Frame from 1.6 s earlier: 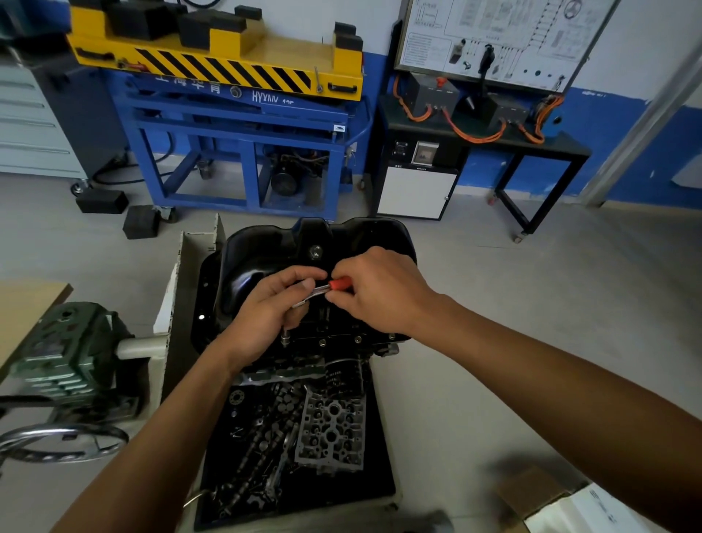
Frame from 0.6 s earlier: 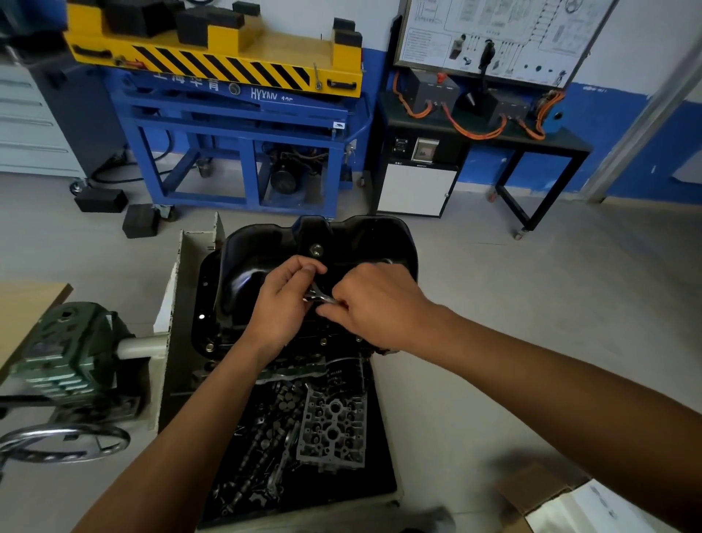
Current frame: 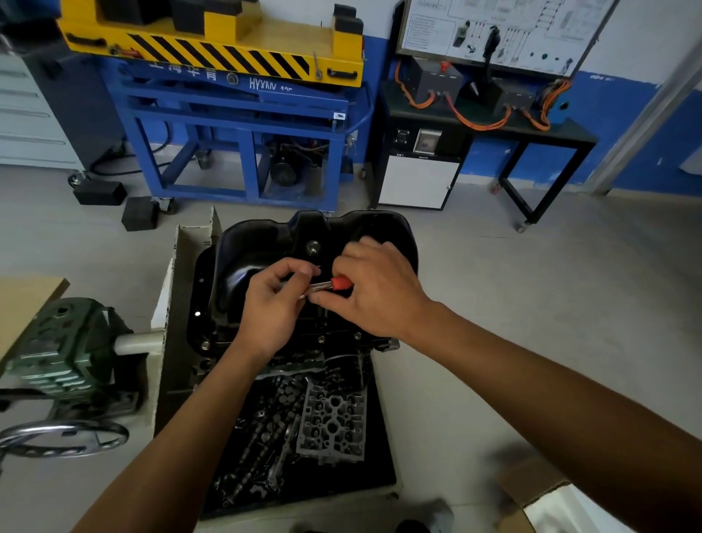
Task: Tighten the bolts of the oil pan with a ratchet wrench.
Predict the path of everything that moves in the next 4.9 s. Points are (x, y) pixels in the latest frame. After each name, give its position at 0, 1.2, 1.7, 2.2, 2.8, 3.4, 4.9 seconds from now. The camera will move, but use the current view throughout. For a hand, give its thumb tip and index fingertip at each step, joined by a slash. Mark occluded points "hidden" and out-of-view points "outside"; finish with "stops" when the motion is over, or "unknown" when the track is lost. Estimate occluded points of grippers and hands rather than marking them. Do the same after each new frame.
red-handled ratchet wrench: (329, 285) (284, 270) (272, 299) (256, 343) (291, 291) (275, 307) (278, 305)
left hand: (307, 265)/(321, 273) (229, 242)/(244, 251) (219, 277)/(238, 280) (227, 274)/(251, 283) (248, 277)/(268, 290) (230, 266)/(250, 268) (238, 262)/(258, 271)
right hand: (310, 293)/(342, 288) (291, 276)/(301, 257) (282, 301)/(289, 288) (249, 373)/(262, 350) (314, 285)/(324, 269) (309, 308)/(312, 298) (315, 314)/(321, 314)

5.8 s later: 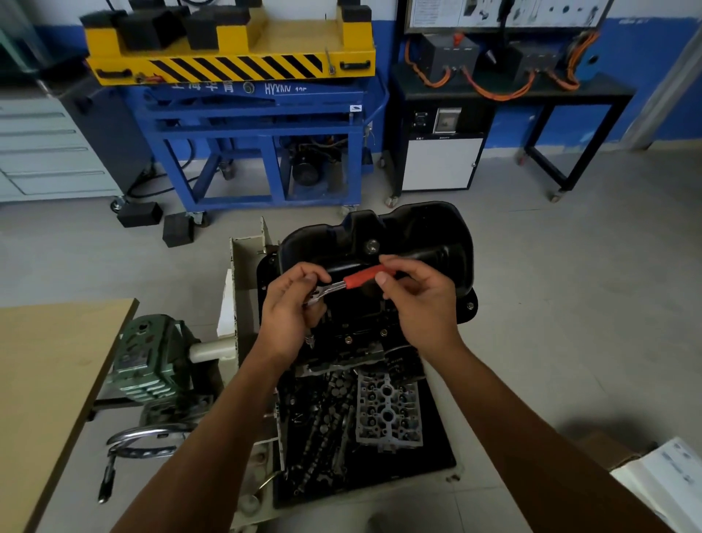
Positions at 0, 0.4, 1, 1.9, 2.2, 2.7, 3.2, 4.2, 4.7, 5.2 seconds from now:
red-handled ratchet wrench: (349, 282) (345, 292) (317, 345) (355, 291) (357, 309) (332, 353) (357, 313) (355, 316) (335, 341) (362, 297)
left hand: (313, 276)/(330, 284) (306, 275)/(324, 289) (314, 267)/(335, 286) (318, 277)/(341, 292) (325, 274)/(336, 290) (338, 276)/(347, 287) (318, 280)/(339, 285) (322, 268)/(337, 284) (323, 268)/(337, 290) (326, 277)/(342, 293)
right hand: (380, 278)/(382, 262) (379, 292)/(381, 281) (300, 401)/(330, 392) (382, 293)/(377, 281) (386, 324)/(389, 315) (314, 374)/(348, 378) (372, 332)/(380, 311) (365, 341)/(382, 329) (319, 381)/(361, 361) (375, 307)/(371, 288)

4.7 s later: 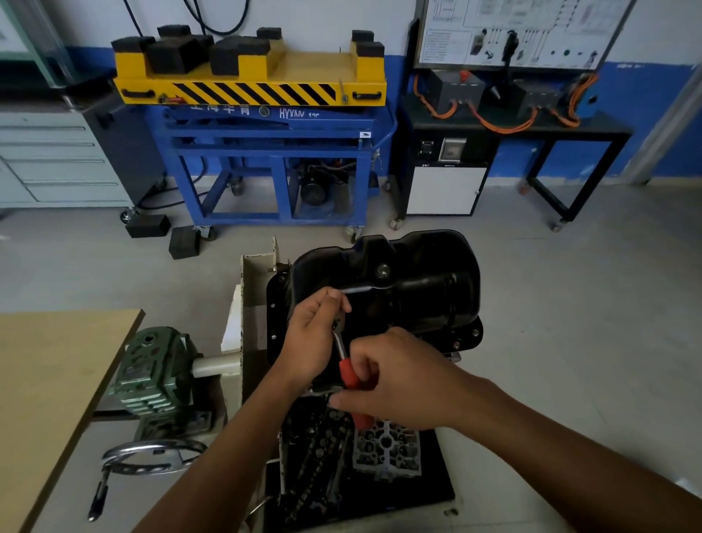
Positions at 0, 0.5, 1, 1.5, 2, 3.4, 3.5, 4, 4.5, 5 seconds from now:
red-handled ratchet wrench: (346, 363) (372, 319) (366, 303) (332, 364) (366, 348) (352, 358) (361, 345) (361, 317) (345, 373) (366, 344)
left hand: (336, 290)/(349, 312) (339, 299)/(353, 315) (353, 302)/(359, 282) (339, 290)/(357, 299) (338, 296)/(354, 312) (331, 294)/(353, 305) (331, 298)/(354, 306) (337, 308)/(360, 305) (345, 305)/(360, 316) (336, 306)/(354, 313)
right hand: (330, 402)/(371, 383) (384, 330)/(381, 311) (378, 302)/(378, 300) (308, 390)/(357, 385) (365, 375)/(389, 353) (339, 383)/(380, 366) (358, 368)/(391, 349) (364, 323)/(375, 308) (316, 388)/(370, 391) (362, 364)/(396, 349)

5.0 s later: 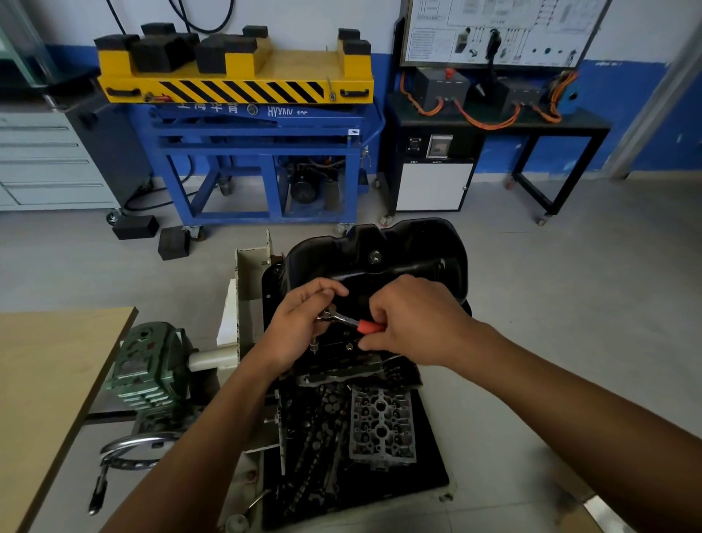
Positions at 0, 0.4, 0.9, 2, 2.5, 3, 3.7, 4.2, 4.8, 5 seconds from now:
red-handled ratchet wrench: (361, 325) (365, 305) (348, 344) (357, 303) (334, 341) (361, 297) (337, 339) (354, 300) (358, 321) (341, 345)
left hand: (332, 290)/(349, 296) (345, 300)/(365, 298) (344, 284)/(351, 296) (325, 273)/(344, 279) (329, 274)/(344, 289) (339, 287)/(354, 297) (329, 276)/(342, 290) (318, 284)/(343, 286) (330, 278)/(345, 287) (335, 282)/(349, 286)
right hand: (357, 343)/(390, 328) (362, 312)/(374, 297) (325, 357)/(377, 358) (354, 310)/(369, 305) (312, 354)/(362, 358) (361, 298)/(366, 292) (320, 358)/(360, 351) (354, 309)/(367, 300) (356, 335)/(389, 333) (321, 361)/(373, 361)

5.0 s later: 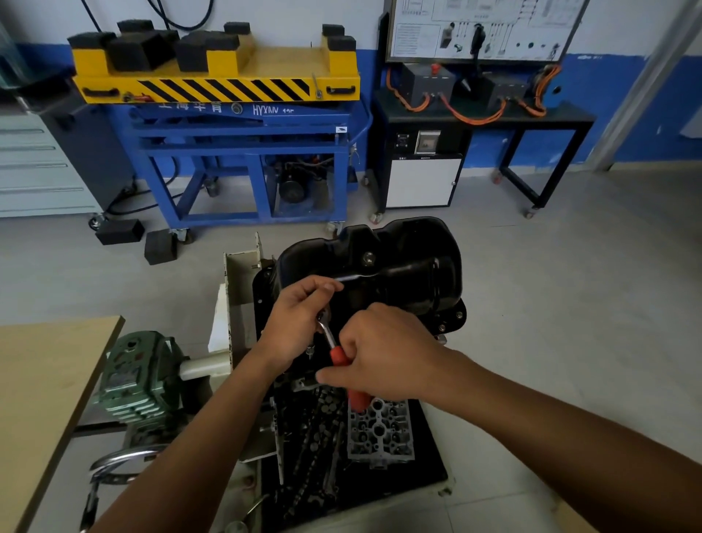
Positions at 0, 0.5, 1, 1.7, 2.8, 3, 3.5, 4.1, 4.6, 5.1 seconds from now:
red-handled ratchet wrench: (337, 352) (313, 360) (352, 301) (304, 358) (340, 303) (338, 294) (315, 353) (349, 322) (351, 310) (313, 364)
left hand: (328, 286)/(343, 290) (311, 288)/(335, 294) (321, 294)/(346, 292) (306, 286)/(326, 291) (308, 283)/(340, 295) (314, 282)/(333, 286) (321, 281)/(340, 297) (319, 290)/(330, 301) (322, 287)/(336, 304) (321, 290)/(329, 307)
right hand: (317, 370)/(370, 368) (286, 380)/(339, 375) (354, 306)/(365, 291) (273, 374)/(325, 376) (334, 309)/(361, 296) (333, 303)/(348, 286) (294, 365)/(343, 371) (345, 325)/(381, 324) (348, 313)/(375, 315) (292, 376)/(343, 385)

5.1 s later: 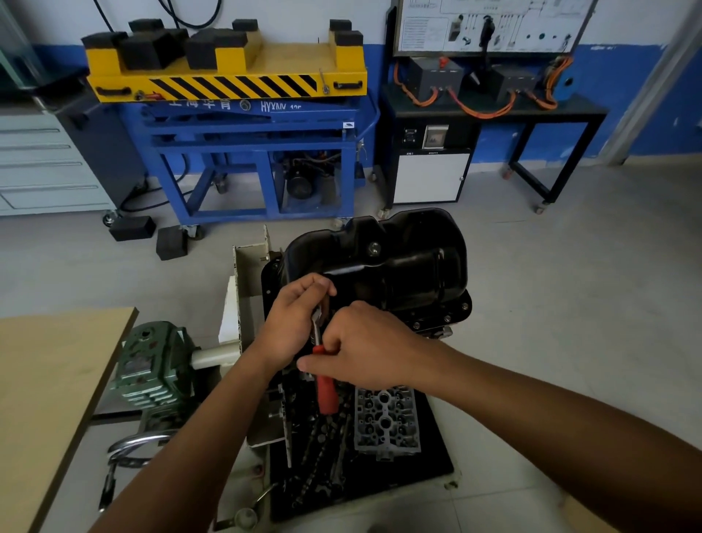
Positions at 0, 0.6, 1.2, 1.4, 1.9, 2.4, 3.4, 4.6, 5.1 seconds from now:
red-handled ratchet wrench: (319, 349) (355, 296) (333, 338) (317, 341) (343, 340) (351, 284) (347, 313) (349, 315) (328, 288)
left hand: (328, 279)/(335, 295) (326, 284)/(341, 297) (321, 272)/(335, 266) (317, 271)/(336, 271) (322, 268)/(343, 288) (325, 274)/(348, 268) (333, 284)/(355, 277) (318, 280)/(339, 278) (295, 264)/(314, 273)
right hand: (299, 360)/(348, 369) (352, 298)/(373, 295) (318, 350)/(362, 358) (295, 352)/(344, 365) (331, 351)/(371, 346) (367, 277)/(366, 286) (345, 321)/(365, 320) (322, 317)/(370, 316) (315, 293)/(342, 295)

